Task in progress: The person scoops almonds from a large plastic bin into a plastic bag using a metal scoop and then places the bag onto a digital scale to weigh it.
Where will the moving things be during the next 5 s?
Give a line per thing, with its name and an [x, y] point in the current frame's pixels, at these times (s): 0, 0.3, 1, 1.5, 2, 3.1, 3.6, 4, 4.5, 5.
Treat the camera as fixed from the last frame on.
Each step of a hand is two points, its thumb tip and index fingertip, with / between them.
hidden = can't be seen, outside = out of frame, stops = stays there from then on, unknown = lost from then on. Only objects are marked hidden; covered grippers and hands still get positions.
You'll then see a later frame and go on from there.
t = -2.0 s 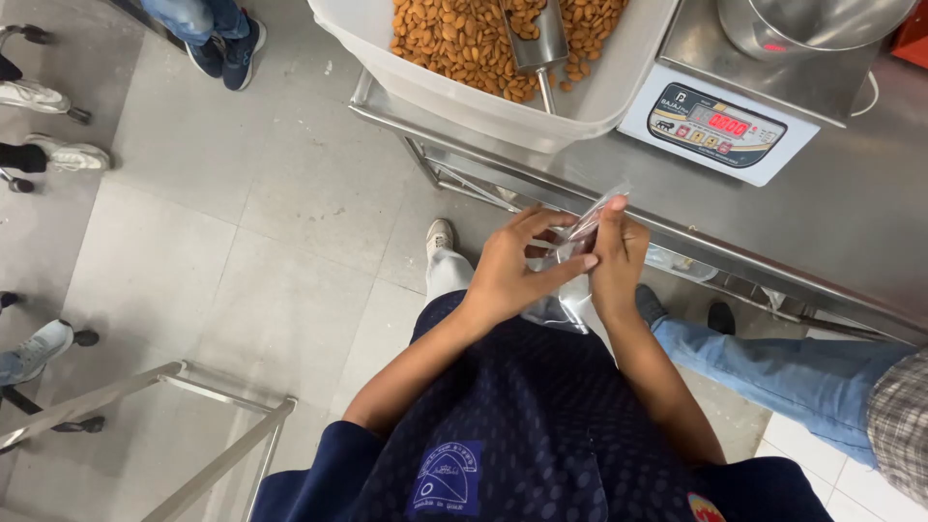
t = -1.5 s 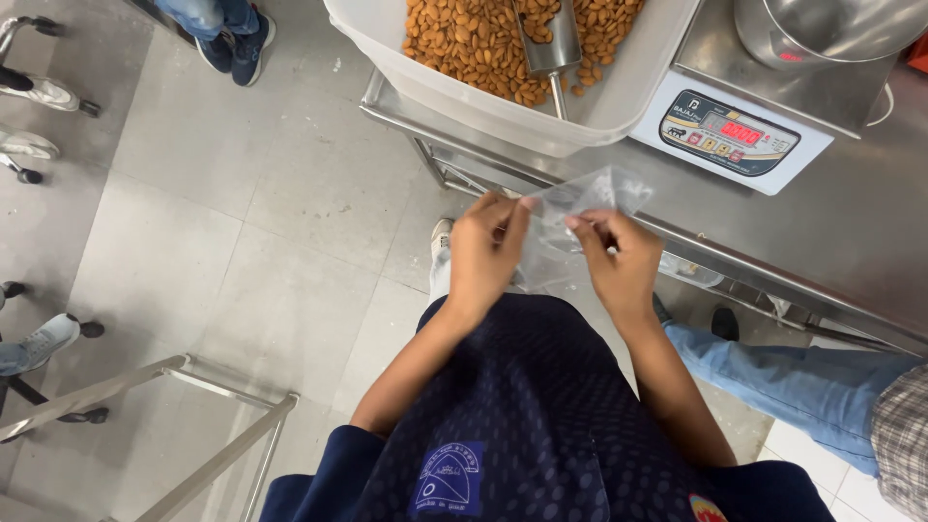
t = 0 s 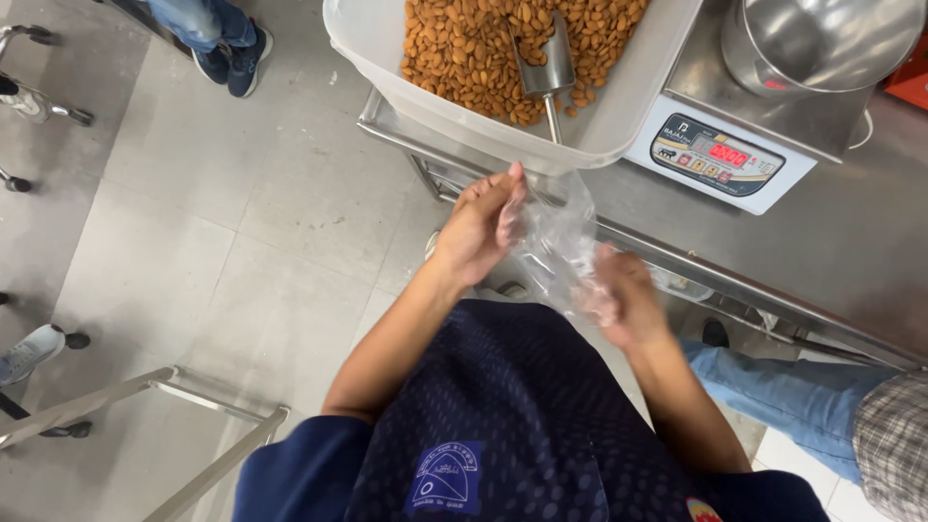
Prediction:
clear plastic bag: [557, 249] [581, 261] [513, 214] [568, 121] [592, 140] [866, 51] [855, 56] [792, 66] [766, 80] [790, 63]
left hand: [511, 172]/[516, 198] [545, 247]/[551, 272] [567, 186]/[578, 209] [589, 221]/[589, 176] [590, 203]/[609, 174] outside outside outside [810, 9]/outside [795, 2]/outside
right hand: [607, 262]/[611, 283] [689, 206]/[674, 239] [585, 263]/[572, 238] [591, 233]/[641, 161] [564, 130]/[590, 57] [855, 51]/[886, 34] [860, 78]/outside [803, 95]/[838, 74] [773, 97]/[775, 99] [853, 48]/[849, 27]

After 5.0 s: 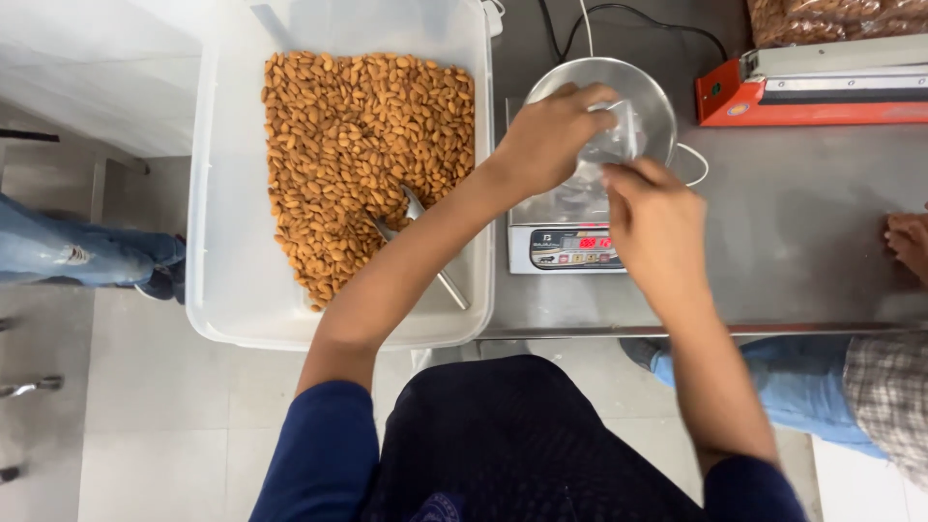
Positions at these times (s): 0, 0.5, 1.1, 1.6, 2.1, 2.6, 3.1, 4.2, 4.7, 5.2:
clear plastic bag: [603, 148] [632, 142] [602, 147] [604, 151] [604, 170] stops
metal scoop: [410, 225] [410, 225] [410, 225] [410, 225] [410, 225] [410, 225] [446, 231] [467, 255] [403, 240] [377, 197]
left hand: [567, 140]/[607, 128] [616, 98]/[638, 84] [587, 129]/[611, 99] [554, 147]/[578, 134] [241, 276]/[222, 254] [219, 268]/[176, 247] [229, 263]/[188, 238] [241, 267]/[204, 243] stops
right hand: [614, 187]/[605, 171] [602, 148]/[594, 140] [619, 168]/[595, 144] [671, 238]/[675, 197] [540, 411]/[538, 387] [409, 246]/[415, 250] [434, 240]/[457, 247] [474, 257]/[508, 268] [399, 247]/[406, 262] [377, 226]/[383, 236]

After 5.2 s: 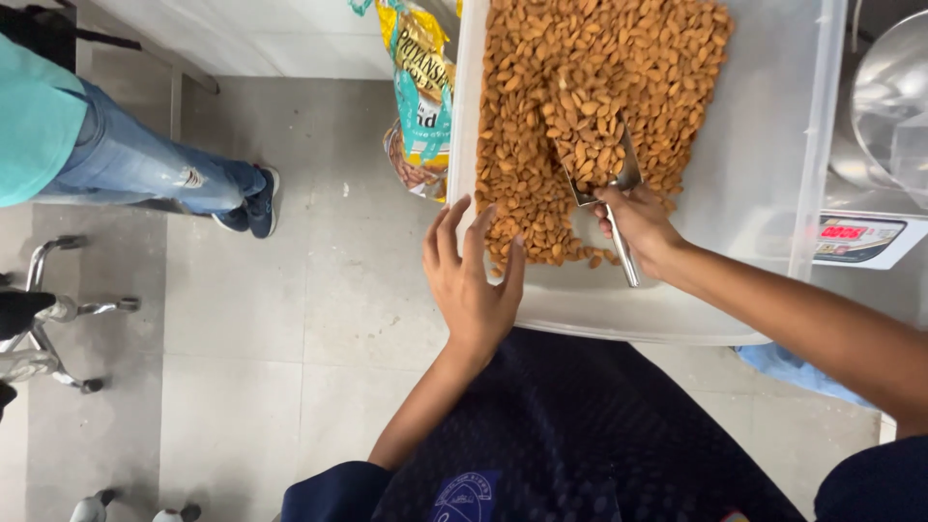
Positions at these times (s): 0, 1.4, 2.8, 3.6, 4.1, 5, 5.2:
metal scoop: [599, 157] [868, 198] outside outside outside outside outside
left hand: [515, 239]/[489, 206] [581, 286]/[579, 253] [575, 233]/[554, 201] [576, 232]/[560, 194] [575, 232]/[560, 193] [574, 230]/[566, 185] [575, 232]/[565, 188]
right hand: [597, 191]/[601, 203] [832, 303]/[895, 243] outside outside outside outside outside

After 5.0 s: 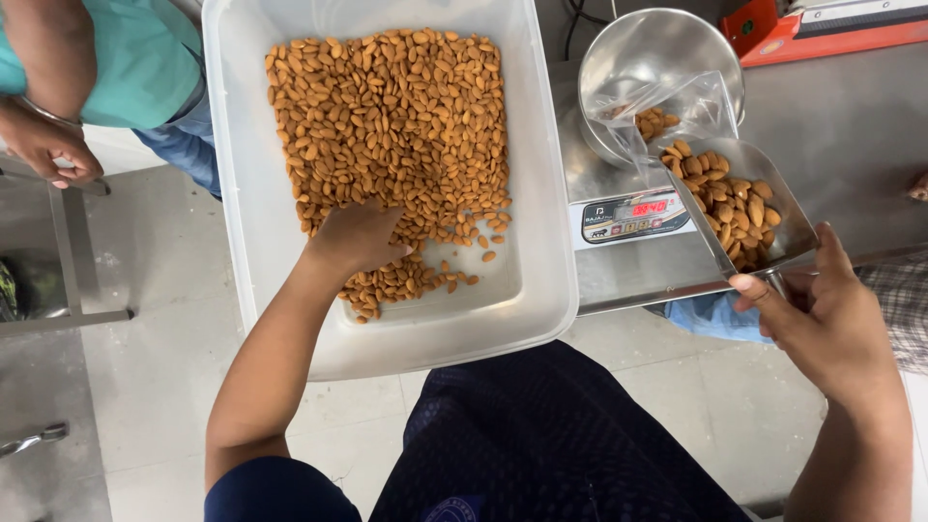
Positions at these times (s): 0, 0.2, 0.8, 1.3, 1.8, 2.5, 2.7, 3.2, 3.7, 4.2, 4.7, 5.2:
metal scoop: [742, 210] [742, 210] [749, 207] [745, 204] [749, 198] [753, 198] [754, 197] [762, 191] [770, 190] stops
right hand: [739, 283]/[820, 228] [740, 283]/[832, 228] [743, 277]/[828, 224] [742, 277]/[833, 221] [748, 273]/[849, 214] [749, 269]/[857, 210] [750, 267]/[857, 208] [762, 260]/[877, 206] [770, 261]/[881, 202] [770, 259]/[866, 209] [770, 259]/[848, 216] [778, 262]/[859, 223]

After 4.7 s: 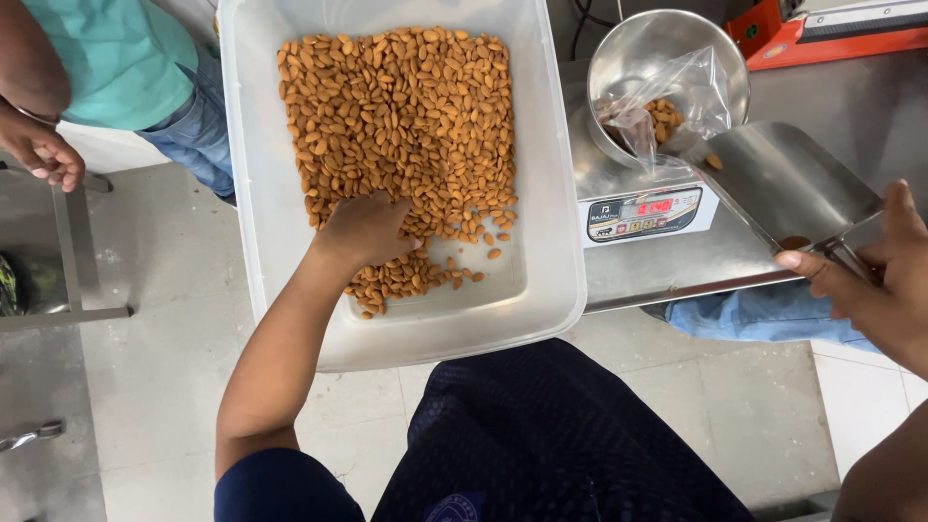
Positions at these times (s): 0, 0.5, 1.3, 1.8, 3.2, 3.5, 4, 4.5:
metal scoop: [787, 188] [789, 192] [509, 184] [409, 169] [405, 134] [464, 153] [517, 175] [655, 164]
left hand: [415, 247]/[403, 211] [415, 247]/[404, 209] [433, 281]/[424, 268] [453, 282]/[451, 264] [446, 288]/[444, 273] [440, 292]/[430, 279] [427, 282]/[420, 281] [438, 290]/[419, 281]
right hand: [784, 259]/[863, 217] [791, 262]/[874, 224] [523, 237]/[579, 145] [410, 210]/[449, 169] [421, 198]/[464, 136] [476, 227]/[531, 161] [531, 256]/[589, 182] [645, 252]/[702, 207]

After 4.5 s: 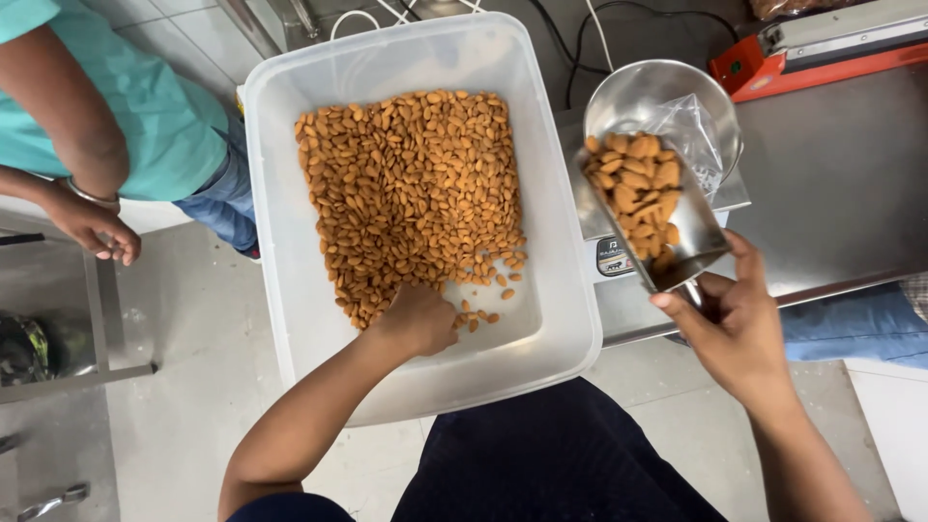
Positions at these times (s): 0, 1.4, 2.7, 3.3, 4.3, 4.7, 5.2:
metal scoop: [654, 213] [725, 219] [727, 221] [729, 220] [741, 215] [729, 209] [495, 253]
left hand: [453, 341]/[433, 332] [457, 343]/[432, 333] [455, 344]/[430, 333] [456, 343]/[430, 333] [450, 337]/[428, 331] [446, 319]/[421, 311] [447, 375]/[437, 360]
right hand: [654, 296]/[703, 251] [722, 289]/[798, 247] [724, 287]/[803, 242] [727, 289]/[811, 238] [738, 285]/[802, 248] [717, 288]/[781, 241] [524, 271]/[518, 249]

